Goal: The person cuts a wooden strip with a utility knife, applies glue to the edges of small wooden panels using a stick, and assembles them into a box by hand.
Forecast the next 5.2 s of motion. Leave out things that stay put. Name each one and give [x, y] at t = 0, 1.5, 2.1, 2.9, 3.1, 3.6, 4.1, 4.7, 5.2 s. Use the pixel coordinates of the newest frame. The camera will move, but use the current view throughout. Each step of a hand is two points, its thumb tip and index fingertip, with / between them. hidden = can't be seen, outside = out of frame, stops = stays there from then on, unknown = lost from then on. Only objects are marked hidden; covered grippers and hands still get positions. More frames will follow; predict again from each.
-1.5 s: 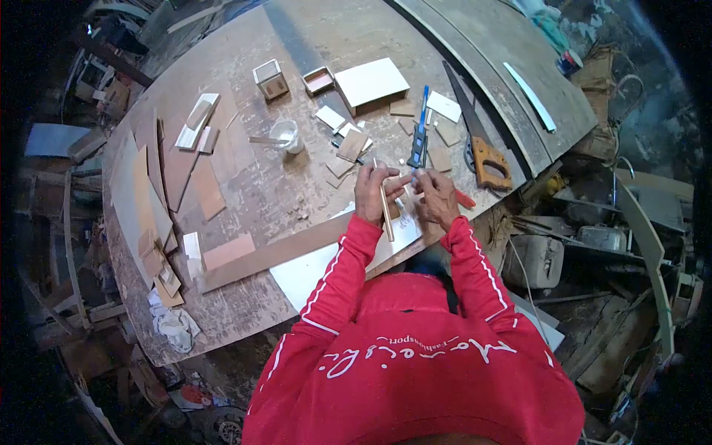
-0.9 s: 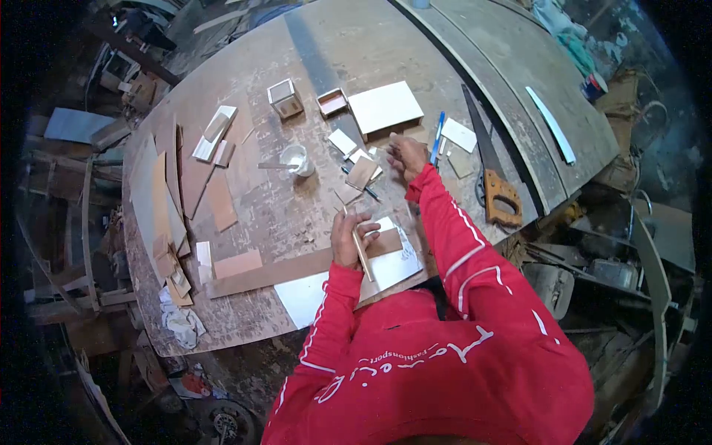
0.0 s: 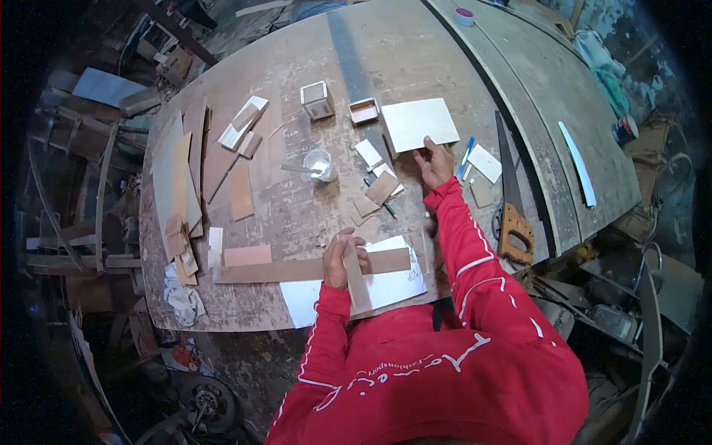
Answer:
rectangular wooden panel: [356, 278] [322, 301] [339, 312] [331, 314] [329, 315] [332, 308] hidden hidden [320, 295]
partly built wooden box with white base: [419, 126] [374, 281] [374, 277] [361, 280] stops
small wooden box side panel: hidden [365, 288] [358, 279] [348, 285] [342, 296] stops
long brown wooden strip: [311, 269] [311, 269] [311, 269] [311, 269] [311, 269] [311, 269] [294, 255] [294, 248] [295, 246]
left hand: [340, 236]/[350, 228] [329, 269]/[329, 264] [329, 283]/[331, 277] [324, 287]/[324, 273] [322, 286]/[324, 272] [330, 283]/[326, 265] [319, 260]/[314, 241] [317, 247]/[313, 235] [329, 275]/[327, 263]
right hand: [428, 138]/[427, 136] [395, 307]/[387, 296] [392, 301]/[387, 291] [361, 299]/[367, 290] [356, 309]/[360, 302] [352, 314]/[356, 307] stops

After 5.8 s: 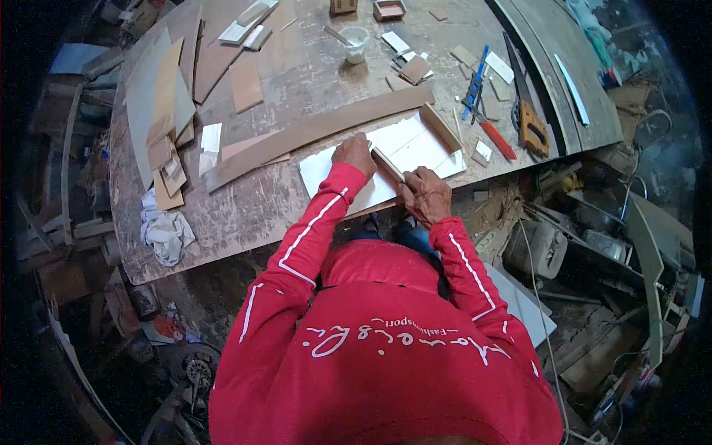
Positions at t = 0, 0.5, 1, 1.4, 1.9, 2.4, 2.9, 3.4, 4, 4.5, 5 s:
rectangular wooden panel: hidden hidden hidden [342, 183] [344, 179] [342, 186] [353, 178] [361, 165] [475, 120] stops
small wooden box side panel: [388, 168] [388, 167] [390, 169] [390, 170] [390, 170] [390, 169] [388, 168] [392, 165] [386, 169] [385, 161] [388, 151]
left hand: [363, 155]/[362, 145] [364, 156]/[363, 147] [365, 156]/[362, 149] [374, 140]/[360, 151] [378, 145]/[361, 146] [360, 159]/[365, 134] [361, 149]/[362, 137] [367, 124]/[364, 115] [380, 158]/[354, 157] [392, 155]/[357, 144] [387, 143]/[379, 142]
right hand: [404, 187]/[408, 181] [401, 189]/[407, 179] [402, 195]/[411, 184] [402, 195]/[411, 186] [402, 195]/[409, 184] [405, 193]/[412, 184] [398, 195]/[408, 183] [413, 173]/[407, 170] [485, 130]/[487, 125] [413, 154]/[407, 136] [411, 150]/[405, 138]

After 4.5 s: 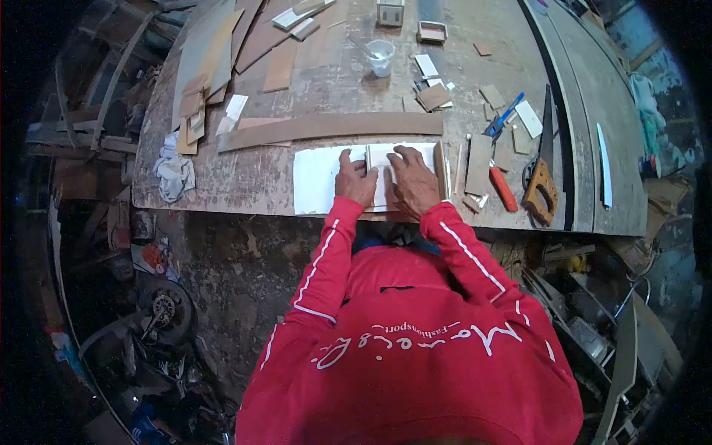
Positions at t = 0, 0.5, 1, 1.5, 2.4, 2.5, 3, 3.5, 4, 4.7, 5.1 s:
rectangular wooden panel: [478, 165] [478, 165] [478, 165] [478, 165] [478, 165] [478, 165] [480, 163] [478, 154] [404, 172] [398, 187] [397, 194]
left hand: [375, 171]/[349, 151] [377, 158]/[370, 156] [375, 160]/[368, 157] [378, 158]/[365, 154] [373, 168]/[362, 164] stops
right hand: [394, 176]/[392, 157] [396, 172]/[395, 159] [395, 172]/[396, 157] [396, 171]/[396, 158] [393, 184]/[393, 157] [393, 183]/[393, 158] [474, 158]/[493, 150] [478, 164]/[491, 161] [428, 182]/[425, 175] [423, 200]/[420, 192] [419, 198]/[417, 196]

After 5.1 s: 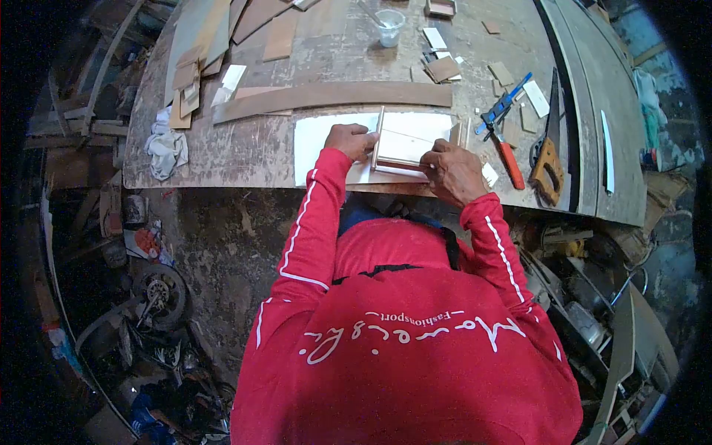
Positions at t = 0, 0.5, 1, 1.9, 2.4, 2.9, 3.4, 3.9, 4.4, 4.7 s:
rectangular wooden panel: [405, 165] [403, 168] [410, 173] [416, 173] stops
left hand: [376, 135]/[367, 135] [376, 136]/[368, 135] [375, 135]/[367, 132] [424, 178]/[437, 160] [434, 179]/[437, 172] stops
right hand: [432, 168]/[428, 166] [427, 171]/[426, 168] [490, 176]/[495, 157] [460, 199]/[463, 186] [456, 194]/[458, 184] [451, 193]/[456, 187] [448, 190]/[455, 188] stops

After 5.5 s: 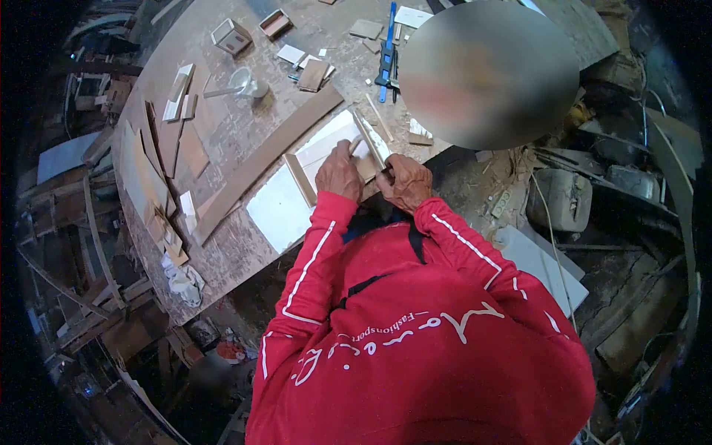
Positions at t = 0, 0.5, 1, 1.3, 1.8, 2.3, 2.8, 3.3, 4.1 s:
rectangular wooden panel: [358, 161] [345, 162] [348, 161] [340, 160] [287, 168] [247, 178] [242, 170] [249, 150] [256, 152]
thin wooden glue stick: hidden hidden hidden hidden hidden hidden hidden [298, 58] [234, 76]
left hand: [351, 160]/[347, 149] [359, 169]/[336, 151] [369, 167]/[332, 141] [353, 155]/[320, 137] [276, 144]/[272, 133] [239, 159]/[225, 148] [235, 148]/[227, 139] [243, 134]/[234, 128] [246, 135]/[243, 130]
right hand: [381, 176]/[389, 166] [384, 178]/[389, 169] [390, 177]/[392, 167] [405, 162]/[412, 153] [332, 114]/[331, 117] [247, 69]/[243, 57] [297, 53]/[295, 49] [303, 53]/[307, 46] [236, 69]/[236, 70]

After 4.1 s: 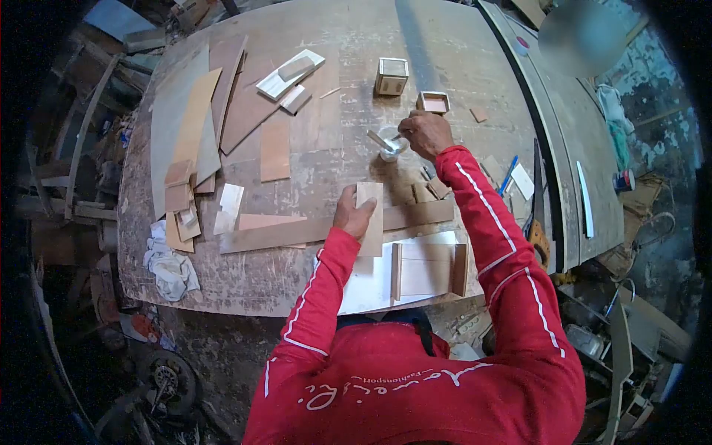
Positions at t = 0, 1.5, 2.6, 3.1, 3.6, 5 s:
rectangular wooden panel: [369, 219] [401, 205] [436, 231] [441, 232] [436, 234] [427, 251]
thin wooden glue stick: [399, 136] [436, 190] [460, 232] [474, 225] [455, 242] [467, 229]
left hand: [374, 200]/[364, 186] [404, 206]/[407, 197] [423, 224]/[440, 211] [428, 230]/[444, 219] [426, 229]/[440, 216] [427, 214]/[438, 232]
right hand: [407, 132]/[405, 132] [450, 201]/[446, 190] [466, 248]/[469, 242] [477, 241]/[478, 235] [461, 256]/[461, 249] [472, 243]/[472, 232]

